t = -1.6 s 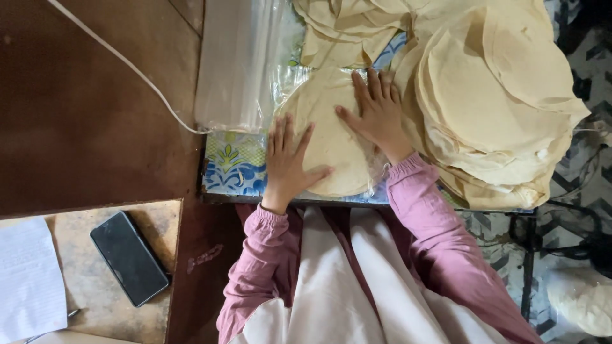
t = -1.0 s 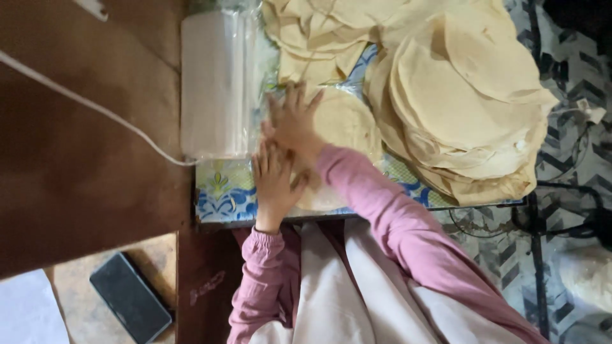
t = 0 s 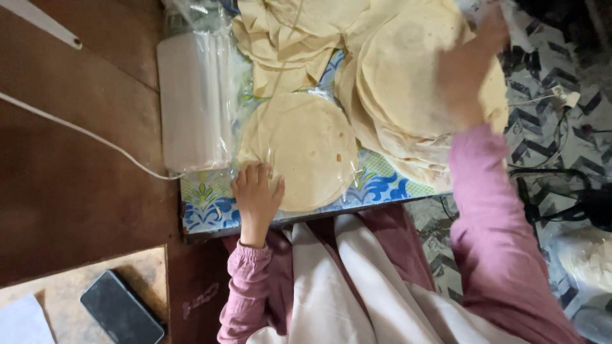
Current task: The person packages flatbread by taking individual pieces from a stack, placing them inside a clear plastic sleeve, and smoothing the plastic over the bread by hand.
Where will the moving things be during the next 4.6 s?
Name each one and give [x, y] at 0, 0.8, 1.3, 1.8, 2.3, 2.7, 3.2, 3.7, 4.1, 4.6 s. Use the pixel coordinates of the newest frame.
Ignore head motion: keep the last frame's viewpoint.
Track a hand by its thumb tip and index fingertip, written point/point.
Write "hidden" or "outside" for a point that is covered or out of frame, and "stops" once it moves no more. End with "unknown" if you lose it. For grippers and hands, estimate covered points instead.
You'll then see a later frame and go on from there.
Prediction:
round flatbread with small brown speckles: [426, 67] [428, 74] [429, 75] [437, 72] [442, 73] [532, 82] [595, 130] [372, 223] [297, 160] [294, 151]
left hand: [281, 178]/[268, 169] [282, 179]/[267, 170] [282, 178]/[267, 172] [282, 179]/[267, 169] [393, 142]/[376, 101] [421, 124]/[406, 76] [432, 145]/[412, 86] [306, 247]/[298, 229] [263, 172]/[250, 165] [257, 164]/[252, 170]
right hand: [431, 59]/[449, 29] [376, 98]/[380, 86] [379, 72]/[381, 58] [430, 74]/[435, 61] [390, 85]/[391, 78] [447, 107]/[444, 102] [563, 223]/[557, 211] [428, 164]/[416, 145] [333, 146]/[338, 128] [330, 129]/[331, 114]

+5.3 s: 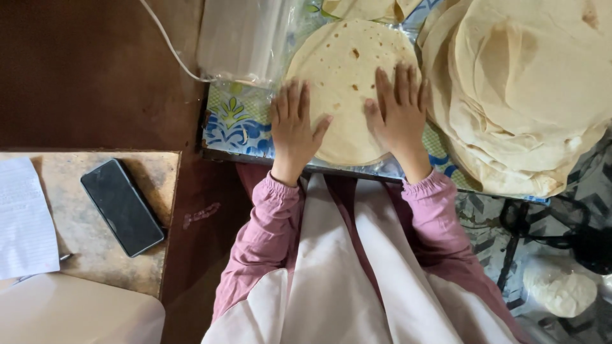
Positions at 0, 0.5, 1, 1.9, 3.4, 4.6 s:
clear plastic sheet: hidden [243, 30] [425, 87] [389, 109] [363, 95] [351, 94]
left hand: [327, 115]/[305, 83] [253, 54]/[220, 32] [380, 157]/[388, 111] [338, 101]/[338, 98] [353, 106]/[312, 42] [338, 101]/[328, 64]
right hand: [372, 97]/[388, 66] [371, 100]/[383, 69] [440, 114]/[408, 66] [414, 128]/[400, 111] [419, 119]/[413, 96] [362, 103]/[380, 59]

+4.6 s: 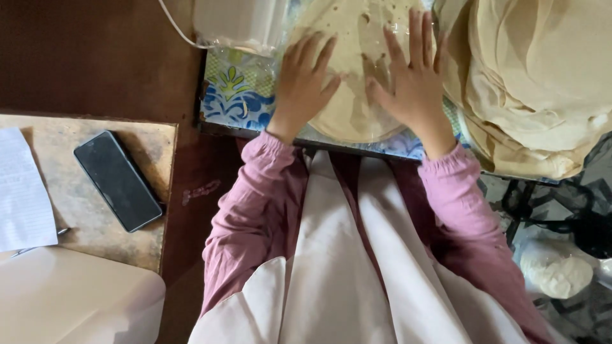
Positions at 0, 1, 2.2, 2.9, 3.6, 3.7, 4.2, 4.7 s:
round flatbread with a dark brown spot: [559, 43] hidden [357, 46] [352, 57] [354, 64] [353, 62] [360, 65] [360, 65]
left hand: [342, 76]/[332, 35] [290, 109]/[281, 90] [332, 93]/[335, 82] [307, 94]/[315, 87] [312, 118]/[276, 76] [312, 117]/[273, 78] [226, 26]/outside outside
right hand: [368, 78]/[389, 29] outside [417, 22]/outside [419, 56]/[413, 49] [397, 98]/[419, 48] [395, 95]/[412, 57] [397, 103]/[413, 66] [345, 48]/[345, 16]

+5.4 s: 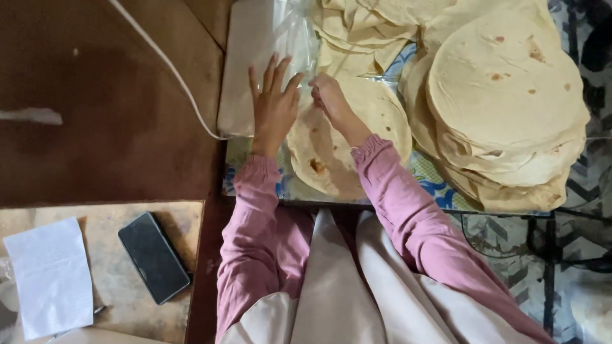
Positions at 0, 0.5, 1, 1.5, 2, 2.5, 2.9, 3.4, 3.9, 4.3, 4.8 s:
clear plastic sheet: [282, 62] [507, 38] [338, 137] [356, 170] [353, 163] [365, 125] [348, 135] [340, 140] [345, 135] [347, 131] [343, 129]
left hand: [290, 90]/[297, 71] [277, 76]/[257, 57] [247, 117]/[280, 108] [298, 105]/[275, 83] [264, 39]/[259, 18] [320, 139]/[325, 133] [302, 120]/[286, 109] [287, 131]/[276, 125] [330, 137]/[320, 105] [332, 144]/[305, 89] [335, 109]/[315, 82]
right hand: [316, 77]/[309, 82] [511, 39]/[486, 47] [377, 129]/[349, 128] [383, 158]/[370, 143] [402, 139]/[387, 133] [438, 115]/[422, 98] [406, 125]/[408, 115] [403, 130]/[401, 124] [357, 141]/[372, 109] [351, 151]/[373, 94] [354, 103]/[371, 72]

